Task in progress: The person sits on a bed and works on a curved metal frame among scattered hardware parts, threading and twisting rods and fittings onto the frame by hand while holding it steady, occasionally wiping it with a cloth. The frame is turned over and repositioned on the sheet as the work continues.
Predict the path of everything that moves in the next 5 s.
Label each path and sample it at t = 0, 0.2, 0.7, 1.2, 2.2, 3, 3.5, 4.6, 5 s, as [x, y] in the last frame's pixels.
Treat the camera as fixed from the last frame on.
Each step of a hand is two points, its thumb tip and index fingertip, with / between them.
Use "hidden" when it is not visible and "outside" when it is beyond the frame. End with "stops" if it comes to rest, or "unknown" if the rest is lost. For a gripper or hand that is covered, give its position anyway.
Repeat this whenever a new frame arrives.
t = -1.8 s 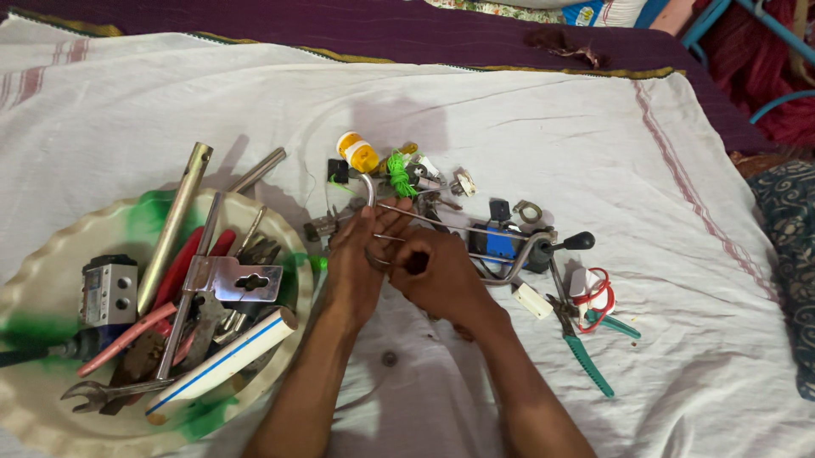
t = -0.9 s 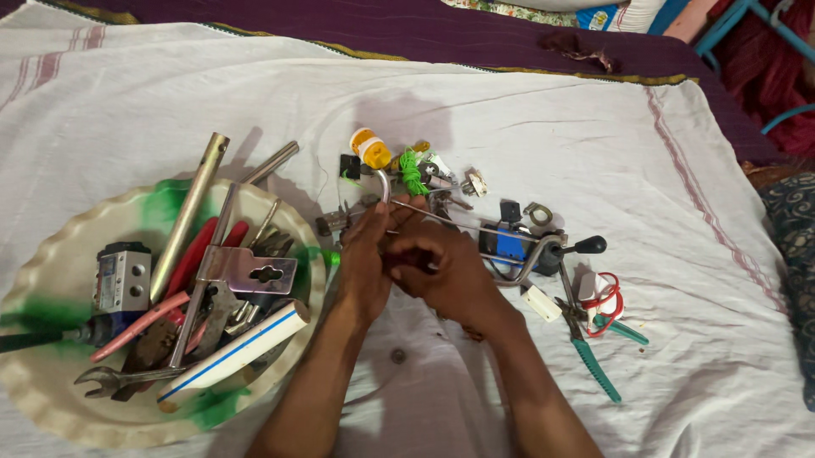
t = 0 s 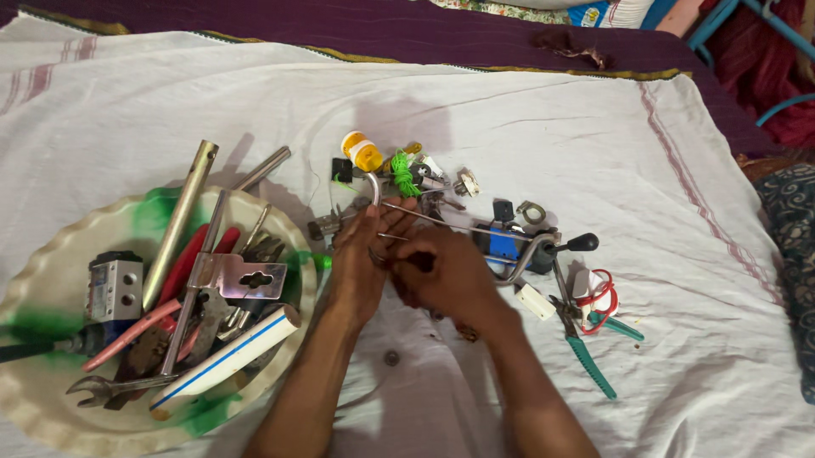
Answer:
curved metal frame with thin rods: [461, 230] [459, 230] [459, 229] [461, 229] [460, 230] [467, 232] [465, 233] [452, 239] [445, 238]
small dark red cloth: [419, 262] [413, 263] [406, 264] [418, 262] [407, 262] [437, 273] [417, 274] [459, 278] [454, 276]
left hand: [369, 207]/[396, 202] [369, 207]/[395, 201] [368, 210]/[394, 204] [371, 206]/[395, 200] [368, 208]/[395, 201] [381, 209]/[404, 201] [377, 206]/[402, 198] [372, 205]/[395, 197] [390, 219]/[394, 191]
right hand: [397, 271]/[395, 260] [392, 270]/[391, 263] [385, 269]/[385, 264] [398, 268]/[399, 268] [383, 261]/[386, 255] [414, 272]/[418, 265] [402, 271]/[402, 256] [450, 292]/[442, 261] [446, 288]/[441, 264]

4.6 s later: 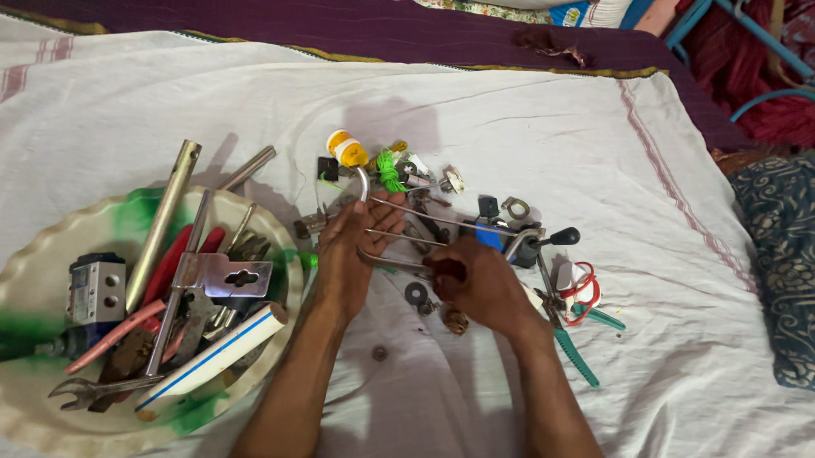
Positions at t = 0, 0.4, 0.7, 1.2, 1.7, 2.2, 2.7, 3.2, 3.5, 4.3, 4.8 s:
curved metal frame with thin rods: [439, 235] [432, 235] [378, 217] [340, 212] [314, 212] [316, 211] [318, 214] [326, 215] stops
small dark red cloth: [447, 274] [442, 272] [434, 262] [423, 266] [450, 241] [395, 271] [432, 255] [425, 253] [441, 256] [434, 276] [417, 293]
left hand: [359, 203]/[382, 195] [377, 217]/[381, 189] [396, 233]/[368, 169] [362, 211]/[382, 196] [283, 212]/[352, 196] [277, 217]/[360, 198] [280, 215]/[362, 196] [291, 216]/[367, 198] [295, 216]/[370, 199] stops
right hand: [438, 288]/[430, 258] [434, 284]/[429, 260] [415, 264]/[414, 242] [409, 278]/[404, 251] [441, 252]/[450, 232] [399, 282]/[391, 262] [444, 254]/[448, 234] [444, 253]/[441, 238] [438, 265]/[440, 240] [426, 281]/[420, 270] [404, 298]/[401, 287]

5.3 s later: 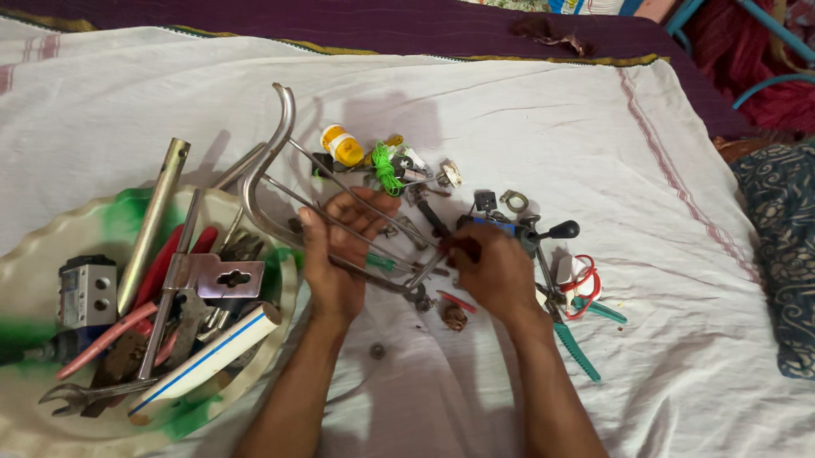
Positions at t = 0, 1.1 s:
small dark red cloth: [461, 249] [444, 252]
right hand: [457, 253]/[457, 238] [433, 259]/[436, 242]

